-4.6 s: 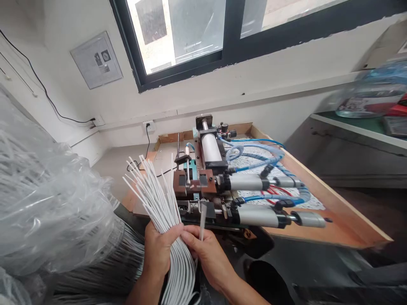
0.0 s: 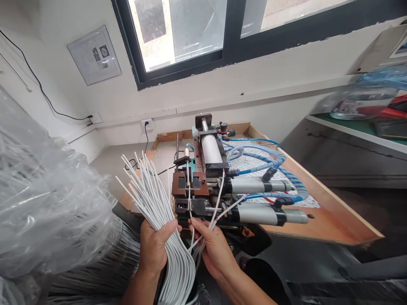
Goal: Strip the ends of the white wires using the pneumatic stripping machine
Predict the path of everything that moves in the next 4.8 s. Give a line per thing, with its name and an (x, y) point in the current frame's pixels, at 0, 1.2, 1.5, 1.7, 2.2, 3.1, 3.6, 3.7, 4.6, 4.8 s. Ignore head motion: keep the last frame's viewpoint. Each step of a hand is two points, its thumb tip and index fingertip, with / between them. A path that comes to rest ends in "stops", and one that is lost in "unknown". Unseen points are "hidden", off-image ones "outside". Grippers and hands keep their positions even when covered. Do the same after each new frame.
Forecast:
large bundle of white wires: (162, 220) (167, 248) (164, 247) (164, 247) (167, 248) (167, 232) (167, 234) (167, 234) (162, 234) (167, 235)
small bunch of stripped white wires: (210, 228) (205, 242) (215, 253) (218, 254) (205, 247) (205, 229) (214, 229) (214, 229) (209, 228) (205, 231)
left hand: (176, 222)/(173, 219) (186, 255)/(181, 247) (182, 253)/(178, 247) (180, 249)/(175, 245) (185, 254)/(181, 250) (185, 236)/(181, 228) (184, 239)/(179, 236) (184, 239)/(179, 234) (179, 234)/(174, 230) (185, 239)/(182, 234)
right hand: (191, 219)/(190, 224) (187, 233)/(187, 244) (192, 244)/(192, 254) (194, 248)/(194, 259) (188, 242)/(187, 256) (187, 221)/(184, 227) (195, 225)/(197, 239) (195, 223)/(198, 238) (191, 223)/(190, 233) (186, 230)/(185, 238)

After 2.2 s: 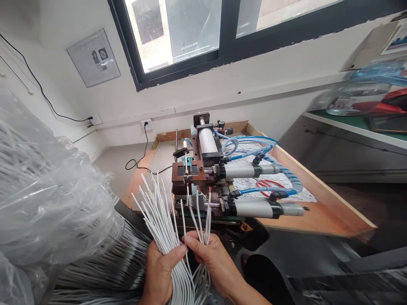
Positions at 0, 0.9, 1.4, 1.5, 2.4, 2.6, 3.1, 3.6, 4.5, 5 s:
large bundle of white wires: (167, 241) (167, 226) (167, 228) (168, 227) (163, 228) (168, 229) (162, 226) (155, 222) (162, 213) (162, 212)
small bunch of stripped white wires: (204, 239) (203, 222) (212, 222) (212, 222) (207, 221) (204, 224) (210, 224) (201, 240) hidden hidden
left hand: (185, 245)/(181, 242) (185, 229)/(181, 222) (184, 232)/(179, 230) (184, 232)/(179, 228) (179, 228)/(174, 224) (185, 232)/(182, 228) (176, 226)/(172, 224) (169, 221)/(165, 219) (175, 209)/(175, 209) (177, 210)/(172, 205)
right hand: (187, 234)/(187, 247) (186, 214)/(184, 221) (194, 219)/(197, 232) (194, 216)/(197, 231) (190, 217)/(190, 227) (185, 223)/(185, 231) (191, 220)/(193, 230) (192, 242)/(194, 248) (194, 216)/(194, 225) (186, 219)/(183, 227)

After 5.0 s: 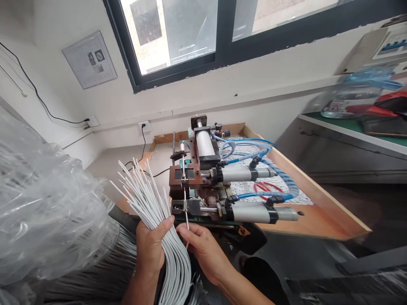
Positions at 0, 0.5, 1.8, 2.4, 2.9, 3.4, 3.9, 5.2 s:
large bundle of white wires: (157, 220) (158, 222) (156, 222) (160, 224) (159, 224) (162, 243) (152, 234) (161, 241)
small bunch of stripped white wires: hidden (211, 231) (209, 230) (206, 233) (209, 228) (199, 243) (210, 241) (213, 252)
left hand: (172, 218)/(168, 213) (172, 219)/(169, 216) (171, 218)/(168, 215) (174, 222)/(173, 220) (172, 224)/(171, 223) (178, 247)/(176, 245) (170, 232)/(166, 229) (179, 243)/(174, 239)
right hand: (182, 227)/(179, 235) (189, 226)/(184, 234) (187, 224)/(189, 237) (183, 230)/(182, 235) (188, 223)/(190, 234) (180, 238)/(176, 243) (188, 231)/(187, 240) (192, 242)/(188, 250)

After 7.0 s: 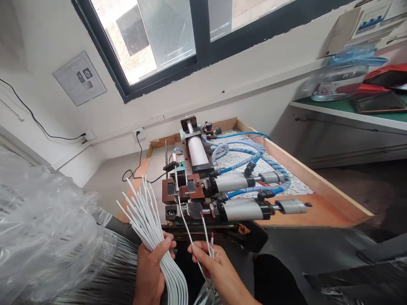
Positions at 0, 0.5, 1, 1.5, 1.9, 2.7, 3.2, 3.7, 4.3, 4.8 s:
large bundle of white wires: (154, 239) (142, 248) (129, 247) (139, 240) (142, 240) (156, 246) (165, 251) (162, 254) (152, 253) (153, 257)
small bunch of stripped white wires: (210, 249) (213, 267) (218, 288) (212, 256) (210, 253) hidden hidden hidden hidden hidden
single white wire: hidden hidden hidden hidden hidden hidden hidden (174, 236) (184, 249) (183, 243)
left hand: (171, 238)/(168, 235) (161, 244)/(159, 242) (143, 239)/(142, 238) (156, 235)/(152, 234) (158, 234)/(154, 233) unknown

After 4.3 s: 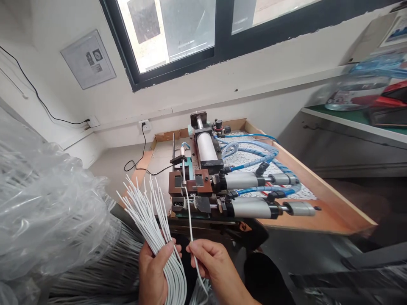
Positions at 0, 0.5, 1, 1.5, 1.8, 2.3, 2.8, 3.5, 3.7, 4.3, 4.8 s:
large bundle of white wires: (158, 241) (159, 244) (162, 249) (161, 244) (162, 244) (162, 244) (163, 246) (160, 238) (161, 239) (162, 236) (168, 243)
left hand: (172, 242)/(169, 238) (175, 243)/(169, 241) (180, 250)/(174, 247) (174, 245)/(170, 242) (175, 244)/(169, 240) (176, 245)/(169, 240) (180, 248)/(172, 240) (174, 236)/(167, 231) (176, 237)/(170, 233) (175, 236)/(170, 232) (183, 245)/(176, 235)
right hand: (190, 239)/(187, 253) (191, 233)/(190, 250) (193, 250)/(190, 255) (186, 232)/(186, 244) (188, 239)/(192, 257) (188, 234)/(195, 252) (183, 238)/(182, 253) (186, 224)/(187, 237) (184, 222)/(184, 231) (188, 221)/(189, 233) (181, 222)/(179, 230)

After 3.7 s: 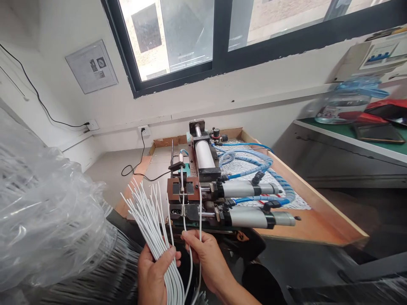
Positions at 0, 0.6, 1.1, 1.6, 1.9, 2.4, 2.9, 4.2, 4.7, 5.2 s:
large bundle of white wires: (158, 247) (159, 245) (165, 253) (159, 253) (162, 257) (153, 255) (167, 269) (153, 262) (156, 265) (143, 253)
small bunch of stripped white wires: (200, 236) (206, 234) (197, 236) (209, 247) (197, 240) (211, 246) (191, 243) (200, 270) hidden hidden
left hand: (174, 246)/(167, 241) (172, 245)/(168, 240) (180, 255)/(174, 243) (174, 254)/(169, 251) (178, 259)/(172, 252) (167, 256)/(161, 243) (181, 279)/(177, 265) (168, 263)/(167, 261) (174, 265)/(174, 261) (157, 248)/(156, 249)
right hand: (183, 230)/(182, 240) (186, 229)/(187, 242) (180, 230)/(177, 238) (187, 244)/(189, 258) (180, 238)/(178, 246) (189, 240)/(186, 248) (179, 232)/(176, 247) (193, 283)/(201, 285) (169, 256)/(166, 265) (187, 232)/(180, 235)

